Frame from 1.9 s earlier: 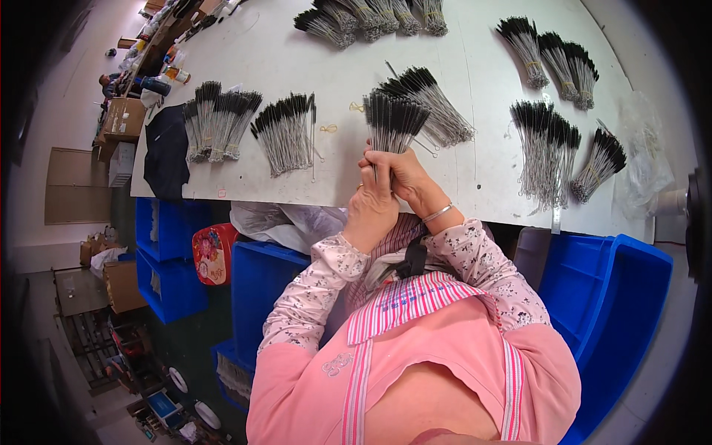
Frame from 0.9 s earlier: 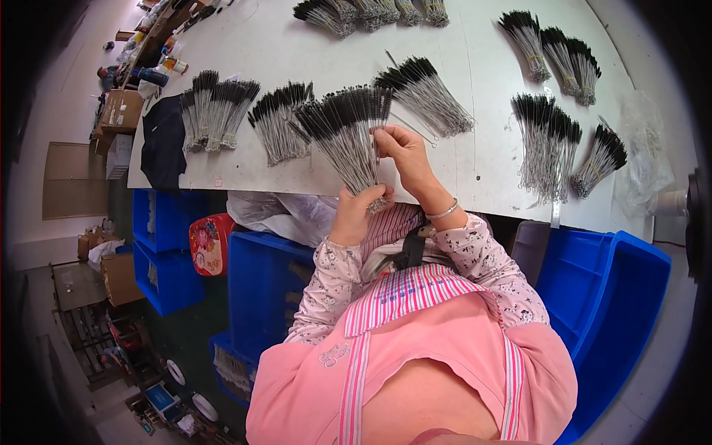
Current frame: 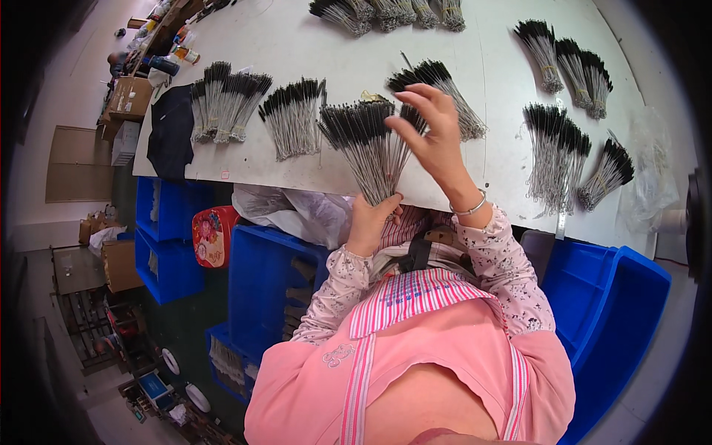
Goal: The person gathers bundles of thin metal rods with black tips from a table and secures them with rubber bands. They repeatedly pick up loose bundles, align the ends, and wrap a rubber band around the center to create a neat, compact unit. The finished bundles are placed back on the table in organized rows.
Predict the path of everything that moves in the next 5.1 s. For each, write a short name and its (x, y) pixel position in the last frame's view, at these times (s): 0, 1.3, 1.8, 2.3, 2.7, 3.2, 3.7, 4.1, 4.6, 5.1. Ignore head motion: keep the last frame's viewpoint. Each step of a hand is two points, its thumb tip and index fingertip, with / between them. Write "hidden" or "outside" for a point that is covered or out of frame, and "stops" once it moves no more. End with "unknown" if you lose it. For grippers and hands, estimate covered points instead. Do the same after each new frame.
bundle of black-tipped wire brushes: (374, 151) (362, 155) (371, 159) (375, 169) (379, 169) (381, 166) (372, 165) (371, 163) (374, 163) (382, 164)
left hand: (398, 199)/(392, 183) (380, 197)/(376, 172) (397, 194)/(396, 178) (401, 195)/(404, 190) (408, 207)/(410, 199) (397, 200)/(403, 194) (390, 201)/(385, 187) (395, 206)/(383, 187) (395, 205)/(386, 191) (402, 209)/(399, 200)
right hand: (393, 121)/(403, 92) (440, 65)/(434, 68) (398, 150)/(399, 166) (407, 156)/(409, 172) (395, 169)/(403, 170) (396, 162)/(393, 164) (397, 159)/(388, 162) (389, 168)/(381, 160) (392, 163)/(386, 160) (394, 163)/(385, 157)

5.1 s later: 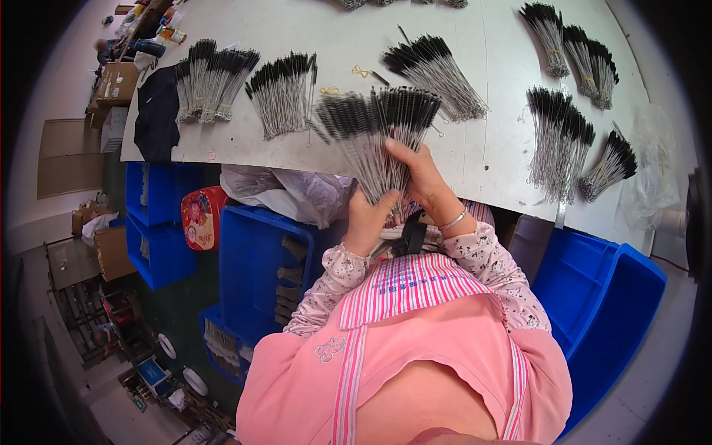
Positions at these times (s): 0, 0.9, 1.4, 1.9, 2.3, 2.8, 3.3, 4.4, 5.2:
bundle of black-tipped wire brushes: (376, 142) (459, 32) (435, 76) (441, 75) (443, 83) (444, 104) (449, 114) (446, 117) (439, 197)
left hand: (397, 191)/(394, 180) (399, 79)/(392, 96) (445, 64)/(447, 74) (449, 63)/(457, 72) (442, 49)/(461, 51) (445, 76)/(463, 74) (461, 89)/(479, 89) (428, 94)/(475, 107) (431, 200)/(479, 174)
right hand: (390, 142)/(379, 135) (441, 52)/(474, 51) (427, 86)/(442, 85) (458, 114)/(476, 100) (429, 50)/(467, 46) (428, 89)/(470, 74) (441, 92)/(470, 92) (454, 73)/(467, 76) (407, 121)/(415, 112)

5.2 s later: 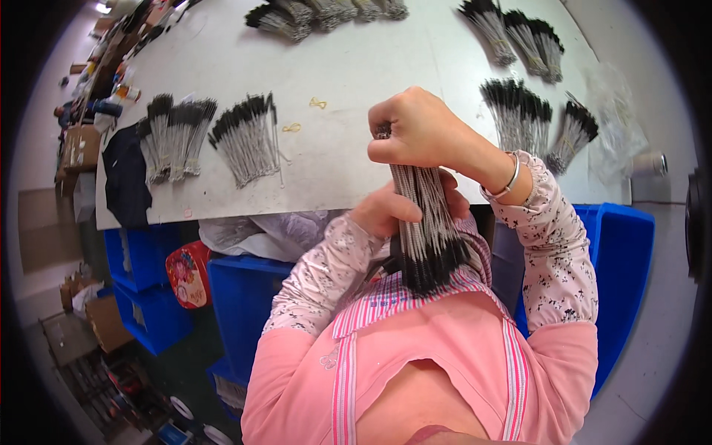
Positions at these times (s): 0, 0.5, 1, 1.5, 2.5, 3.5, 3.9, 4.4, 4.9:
bundle of black-tipped wire brushes: (421, 211) (344, 214) (311, 227) (313, 229) (318, 222) (314, 233) (302, 227) (353, 225) (287, 192)
yellow rubber band: (291, 128) (291, 128) (301, 150) (295, 202) hidden hidden (322, 188) (354, 216) (301, 175)
left hand: (415, 216)/(453, 180) (344, 196)/(340, 185) (306, 213)/(306, 191) (305, 214)/(311, 206) (311, 209)/(311, 198) (306, 244)/(307, 211) (317, 242)/(314, 202) (370, 232)/(357, 199) (299, 184)/(286, 175)
right hand: (375, 147)/(380, 135) (311, 108)/(316, 109) (301, 147)/(301, 145) (308, 195)/(309, 191) (315, 183)/(316, 178) (319, 162)/(321, 169) (372, 154)/(328, 141) (341, 210)/(319, 174) (388, 125)/(354, 131)

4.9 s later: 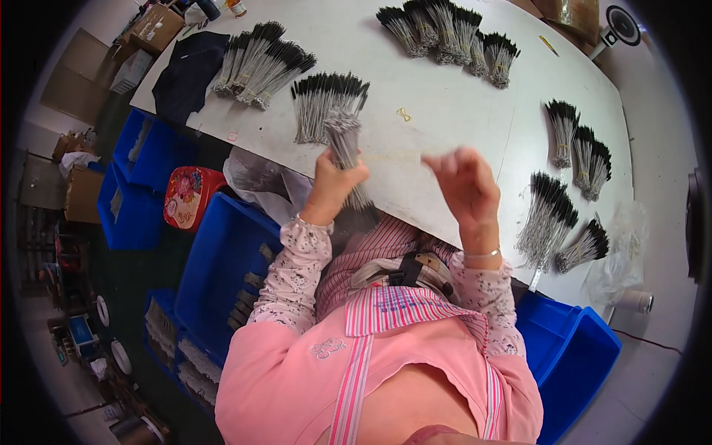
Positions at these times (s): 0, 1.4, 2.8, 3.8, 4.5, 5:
bundle of black-tipped wire brushes: (349, 167) (375, 175) (376, 194) (415, 170) (492, 34) (501, 58)
yellow rubber band: (384, 157) (372, 142) (422, 191) hidden hidden hidden
thick bundle of black-tipped wire brushes: hidden hidden hidden hidden (262, 269) (285, 254)
left hand: (365, 166)/(357, 152) (386, 176)/(376, 160) (398, 202)/(405, 190) (397, 202)/(403, 163) (296, 281)/(292, 279) (291, 248)/(290, 254)
right hand: (475, 159)/(450, 149) (424, 215)/(414, 213) (411, 201)/(420, 188) (432, 196)/(428, 203) (487, 59)/(492, 54) (509, 127)/(512, 124)

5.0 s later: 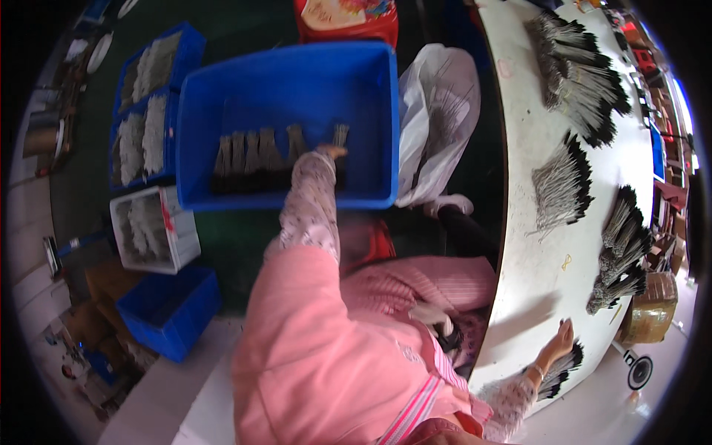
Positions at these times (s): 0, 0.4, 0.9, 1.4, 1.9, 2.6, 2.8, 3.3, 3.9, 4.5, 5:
thick bundle of black-tipped wire brushes: (337, 150) (343, 143) (425, 164) (571, 327) (547, 348) (532, 329) (541, 321) (543, 326) (543, 327) (540, 329) (540, 339)
yellow rubber band: hidden hidden (385, 70) (573, 315) (535, 331) (503, 342) (507, 341) (509, 352) (509, 354) (509, 358) (511, 369)
left hand: (349, 152)/(338, 152) (350, 152)/(341, 145) (411, 145)/(443, 104) (553, 345)/(589, 309) (535, 329)/(549, 350) (537, 327)/(536, 321) (542, 327)/(545, 316) (539, 335)/(544, 322) (540, 336)/(542, 324) (538, 336)/(540, 327) (537, 344)/(539, 337)
right hand: (568, 323)/(569, 320) (561, 349)/(560, 345) (495, 300)/(499, 293) (530, 356)/(513, 350) (519, 368)/(509, 347) (516, 347)/(503, 333) (515, 360)/(518, 356) (507, 365)/(518, 361) (504, 370)/(512, 368) (507, 374)/(517, 373) (509, 374)/(518, 379)

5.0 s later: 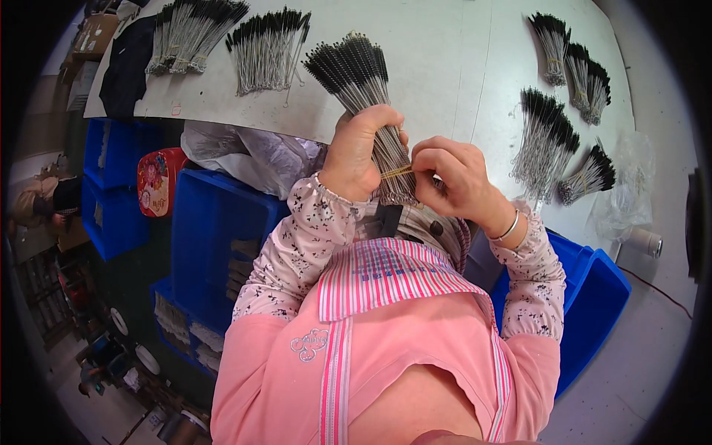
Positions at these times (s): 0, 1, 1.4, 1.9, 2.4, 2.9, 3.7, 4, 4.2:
thick bundle of black-tipped wire brushes: (372, 117) (350, 96) (333, 89) (296, 88) (277, 85) (269, 94) (266, 97) (260, 100) (254, 105)
yellow rubber band: (398, 171) (377, 139) (361, 115) (334, 132) (330, 156) (327, 166) (344, 176) (335, 146) hidden
left hand: (394, 117)/(390, 110) (372, 90)/(365, 89) (327, 68)/(347, 54) (272, 84)/(303, 43) (234, 83)/(268, 39) (225, 94)/(250, 39) (228, 101)/(255, 46) (268, 76)/(267, 70) (277, 82)/(263, 79)
right hand: (421, 172)/(422, 164) (394, 211)/(387, 191) (375, 159)/(368, 154) (379, 150)/(371, 149) (368, 149)/(358, 157) (350, 215)/(353, 211) (381, 200)/(371, 194) (327, 217)/(333, 201) (346, 172)/(360, 162)

